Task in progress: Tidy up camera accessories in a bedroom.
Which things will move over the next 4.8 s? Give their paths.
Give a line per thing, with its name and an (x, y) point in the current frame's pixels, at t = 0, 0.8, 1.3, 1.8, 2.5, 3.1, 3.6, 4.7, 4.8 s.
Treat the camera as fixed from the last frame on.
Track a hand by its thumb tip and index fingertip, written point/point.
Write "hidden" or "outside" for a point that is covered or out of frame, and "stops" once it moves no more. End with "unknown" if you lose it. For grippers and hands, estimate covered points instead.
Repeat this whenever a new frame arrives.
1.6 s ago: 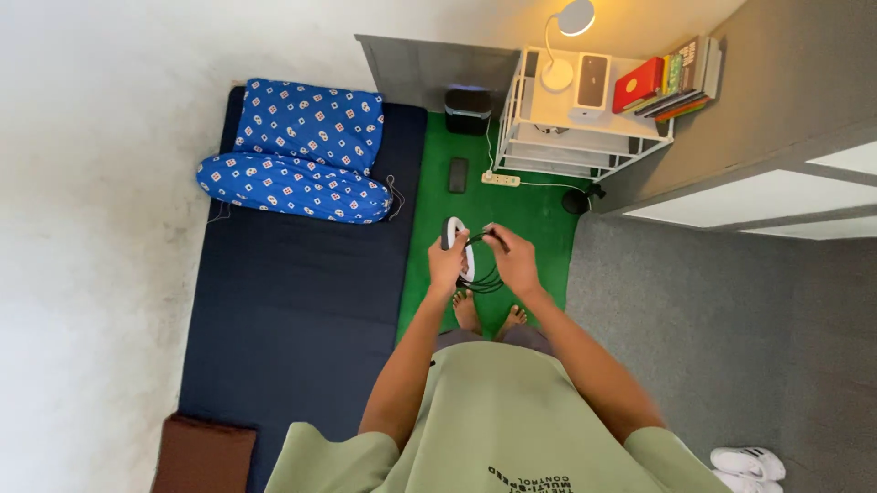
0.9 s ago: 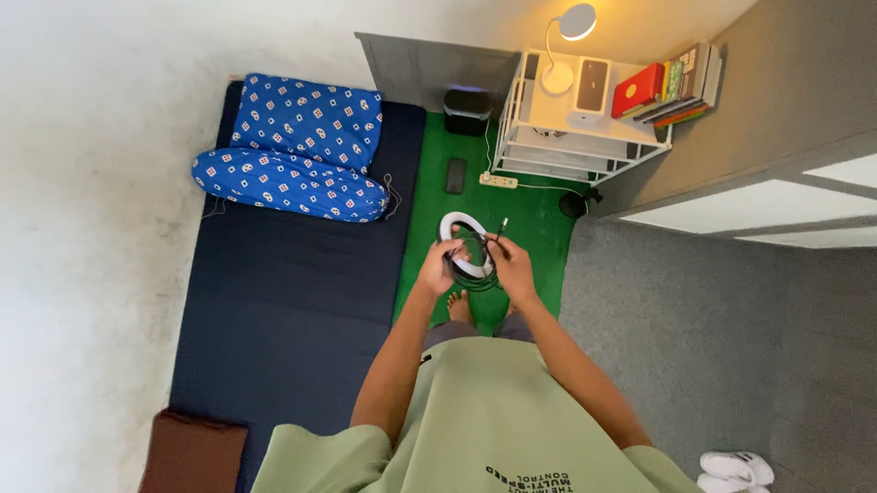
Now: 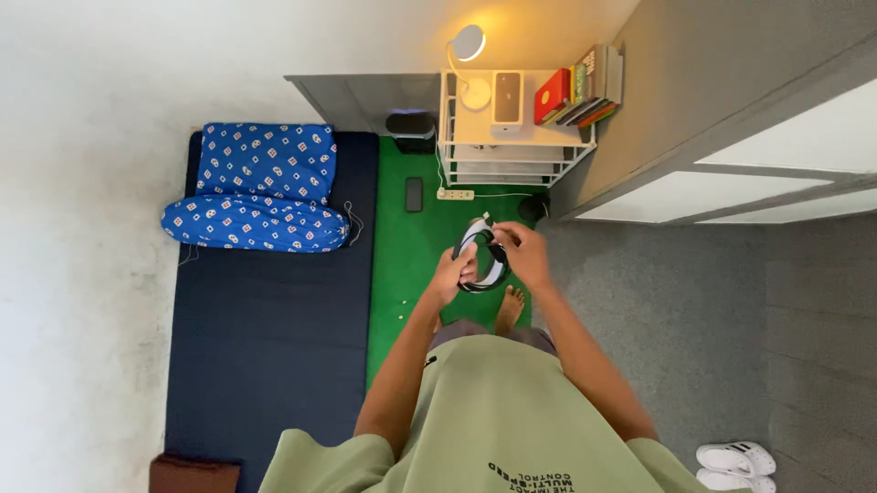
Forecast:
white ring light with black cable: (481, 256) (515, 241) (525, 242) (522, 250) (504, 259) (486, 234) (478, 208) (530, 145) (530, 145)
left hand: (472, 246)/(466, 260) (521, 241)/(511, 229) (523, 234)/(522, 240) (520, 250)/(510, 257) (463, 248)/(476, 246) (467, 223)/(468, 222) (464, 198)/(463, 193) (516, 128)/(515, 121) (515, 138)/(507, 124)
right hand: (502, 228)/(503, 222) (551, 248)/(538, 239) (545, 245)/(548, 221) (529, 229)/(542, 219) (530, 239)/(520, 239) (499, 222)/(503, 218) (487, 201)/(491, 193) (559, 132)/(560, 122) (556, 143)/(565, 130)

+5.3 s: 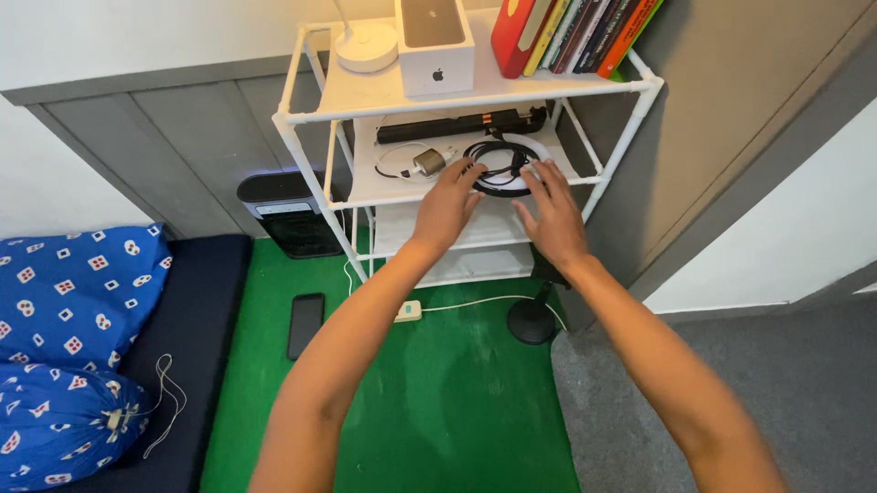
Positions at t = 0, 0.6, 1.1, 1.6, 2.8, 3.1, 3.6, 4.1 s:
left hand: (481, 196)/(482, 165) (483, 199)/(485, 166) (477, 196)/(480, 168) (473, 193)/(480, 172) (462, 380)/(465, 336) (474, 389)/(472, 347) (478, 400)/(477, 359) outside/(422, 450)
right hand: (516, 204)/(526, 171) (520, 202)/(530, 170) (519, 203)/(530, 174) (522, 198)/(530, 171) (481, 394)/(466, 364) (479, 406)/(475, 369) (480, 420)/(486, 376) (463, 462)/(497, 422)

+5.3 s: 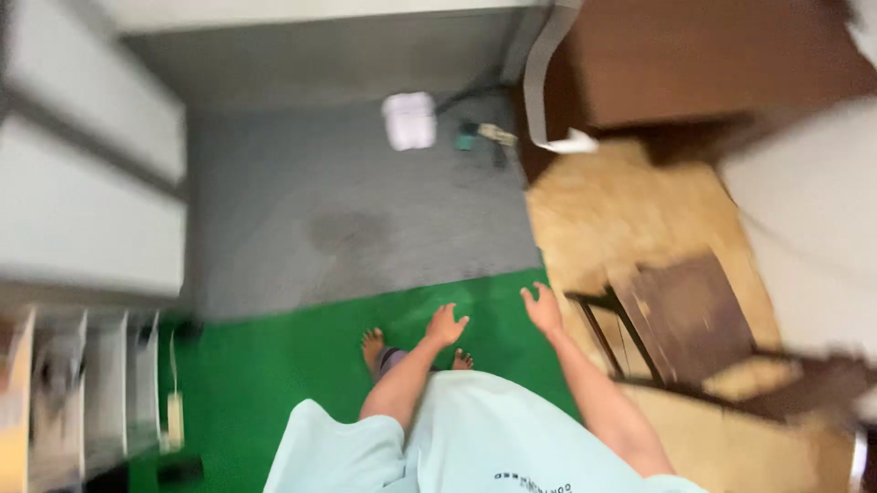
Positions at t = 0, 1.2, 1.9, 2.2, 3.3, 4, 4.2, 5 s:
white gooseneck phone holder: (534, 75) (534, 75) (534, 75) (613, 79) (591, 93) (568, 127) (538, 148) (434, 323)
left hand: (467, 317)/(451, 301) (577, 186)/(575, 182) (652, 161)/(658, 142) (667, 143)/(672, 123) (660, 144)/(646, 139) (648, 171)/(633, 173) (635, 182)/(621, 166) (587, 299)/(566, 294)
right hand: (522, 290)/(535, 281) (688, 156)/(678, 167) (693, 145)/(684, 147) (699, 142)/(680, 140) (672, 152)/(658, 154) (651, 184)/(641, 179) (627, 207)/(614, 204) (537, 268)/(525, 274)

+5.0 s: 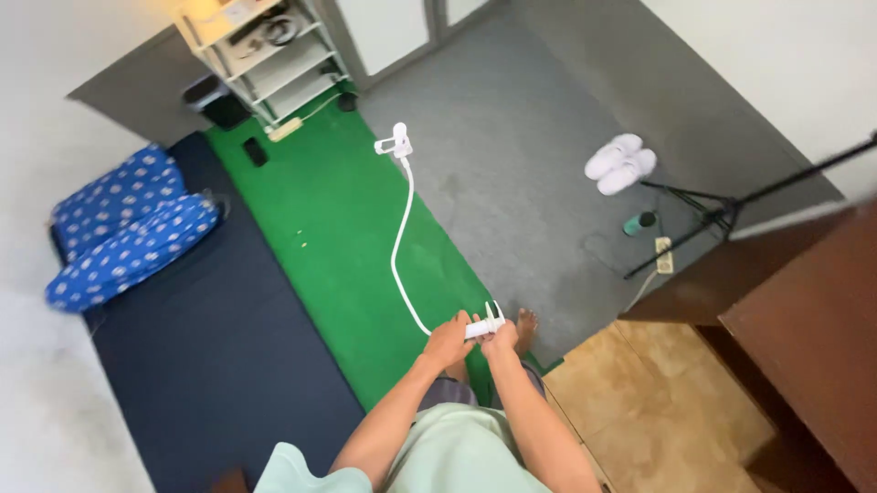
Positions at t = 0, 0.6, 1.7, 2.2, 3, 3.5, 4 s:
white gooseneck phone holder: (399, 240) (321, 308) (427, 233) (337, 218) (227, 187) (239, 163) (253, 123)
left hand: (471, 343)/(466, 322) (351, 348)/(348, 338) (411, 299)/(422, 298) (325, 296)/(315, 317) (193, 229)/(205, 258) (264, 201)/(248, 197) (231, 141)/(242, 164)
right hand: (503, 317)/(493, 310) (472, 322)/(458, 316) (438, 204)/(446, 199) (333, 173)/(362, 167) (279, 199)/(302, 203) (197, 113)/(221, 103) (182, 74)/(183, 48)

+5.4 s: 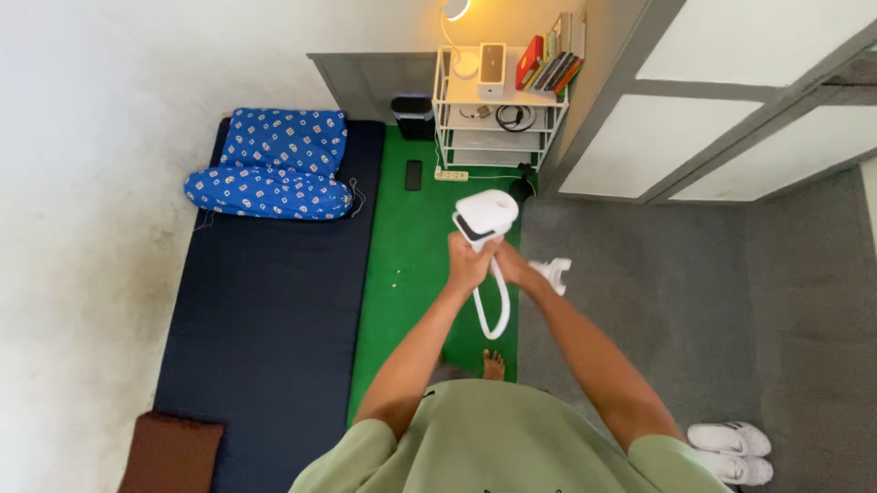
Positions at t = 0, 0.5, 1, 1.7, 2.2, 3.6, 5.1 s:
white gooseneck phone holder: (496, 294) (431, 263) (440, 253) (442, 264) (451, 269) (425, 257) (460, 246)
left hand: (503, 238)/(502, 229) (432, 208)/(448, 221) (461, 254)/(467, 253) (456, 241)/(450, 241) (454, 235)/(445, 224) (432, 201)/(430, 218) (459, 238)/(454, 242)
right hand: (479, 257)/(476, 251) (493, 247)/(510, 249) (501, 250)/(519, 257) (485, 295)/(493, 289) (477, 305)/(481, 305) (448, 255)/(451, 284) (474, 238)/(480, 235)

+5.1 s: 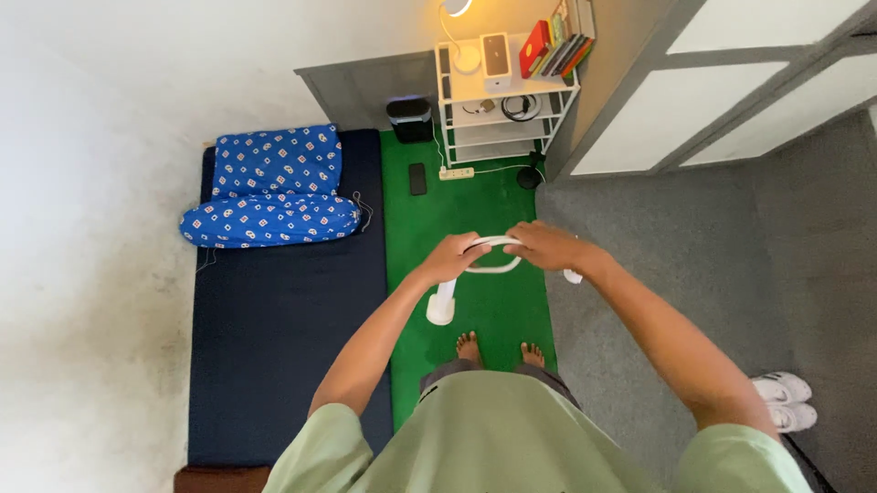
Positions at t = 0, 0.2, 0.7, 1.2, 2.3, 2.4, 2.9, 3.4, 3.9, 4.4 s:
white gooseneck phone holder: (491, 257) (491, 255) (503, 259) (494, 266) (492, 276) (499, 276) (555, 234) (613, 203) (624, 194) (600, 199)
left hand: (488, 248)/(482, 252) (486, 246)/(480, 257) (481, 240)/(472, 259) (480, 248)/(470, 264) (476, 252)/(477, 268) (477, 255)/(485, 267) (530, 247)/(538, 231) (602, 203)/(599, 196) (625, 180)/(611, 168) (585, 188)/(577, 183)
right hand: (506, 248)/(511, 242) (508, 249)/(516, 248) (517, 234)/(516, 247) (513, 234)/(509, 256) (503, 257)/(503, 261) (511, 255)/(510, 260) (580, 214)/(571, 222) (639, 188)/(630, 201) (646, 183)/(630, 197) (628, 181)/(608, 195)

